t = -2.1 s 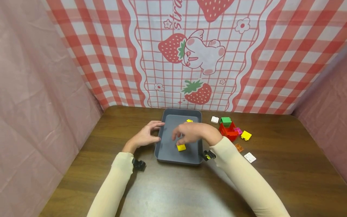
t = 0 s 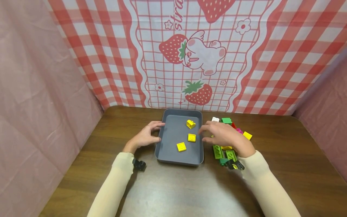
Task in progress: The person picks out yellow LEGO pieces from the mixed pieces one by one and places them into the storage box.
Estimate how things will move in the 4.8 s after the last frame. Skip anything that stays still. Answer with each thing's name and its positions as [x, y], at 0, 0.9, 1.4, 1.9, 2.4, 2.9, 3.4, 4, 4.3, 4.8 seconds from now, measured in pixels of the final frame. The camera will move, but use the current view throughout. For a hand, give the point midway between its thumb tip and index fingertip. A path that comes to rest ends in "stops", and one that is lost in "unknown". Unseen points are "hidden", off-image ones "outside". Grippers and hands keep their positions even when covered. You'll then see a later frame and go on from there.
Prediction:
right hand: [204, 138] [217, 136] [225, 133] [236, 128] [243, 127] [244, 132] [243, 135] [244, 137] [245, 139] [246, 141]

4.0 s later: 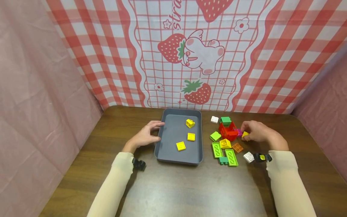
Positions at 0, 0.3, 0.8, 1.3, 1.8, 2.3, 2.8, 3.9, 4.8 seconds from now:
flat yellow LEGO piece with tabs: [246, 135] [246, 135] [246, 136] [246, 136] [246, 134] [247, 129] [247, 122] [240, 122] [238, 115]
right hand: [243, 136] [244, 138] [245, 140] [245, 140] [245, 137] [245, 132] [244, 125] [237, 125] [235, 119]

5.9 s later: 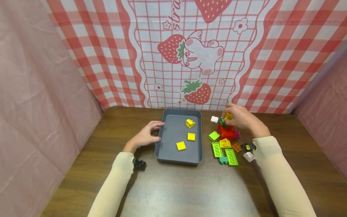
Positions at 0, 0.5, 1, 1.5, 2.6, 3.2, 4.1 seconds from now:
flat yellow LEGO piece with tabs: [229, 117] [222, 116] [213, 116] [205, 116] [189, 118] [184, 117] [181, 128]
right hand: [226, 121] [219, 120] [212, 120] [204, 119] [189, 122] [184, 122] [183, 133]

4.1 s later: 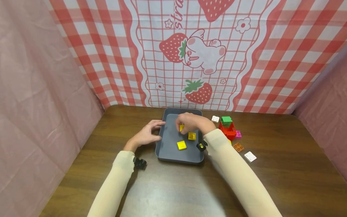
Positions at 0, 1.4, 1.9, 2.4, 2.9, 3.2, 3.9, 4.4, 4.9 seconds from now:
flat yellow LEGO piece with tabs: [182, 128] [181, 134] stops
right hand: [184, 132] [182, 140] [181, 139] [180, 138] [181, 134] [182, 136] [185, 139] [191, 140] [198, 141]

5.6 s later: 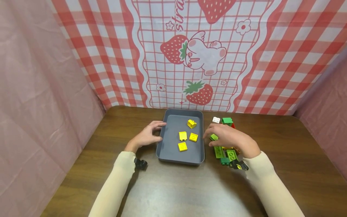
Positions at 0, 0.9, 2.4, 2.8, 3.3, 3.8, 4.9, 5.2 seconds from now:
chunky yellow LEGO brick: [228, 147] [228, 147] [226, 144] [225, 144] [225, 144] [224, 143] [224, 138] [222, 135]
right hand: [210, 143] [224, 145] [224, 147] [224, 148] [224, 149] [224, 147] [223, 142] [222, 139]

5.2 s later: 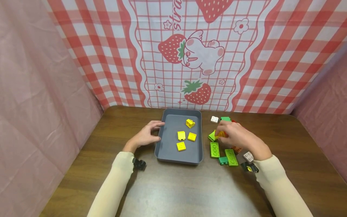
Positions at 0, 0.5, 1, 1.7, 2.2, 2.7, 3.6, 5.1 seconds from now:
chunky yellow LEGO brick: [220, 134] [218, 132] [218, 132] [216, 124] [211, 122] [205, 119] [194, 116] [181, 123]
right hand: [220, 138] [219, 137] [218, 136] [217, 129] [211, 127] [205, 123] [194, 120] [181, 126]

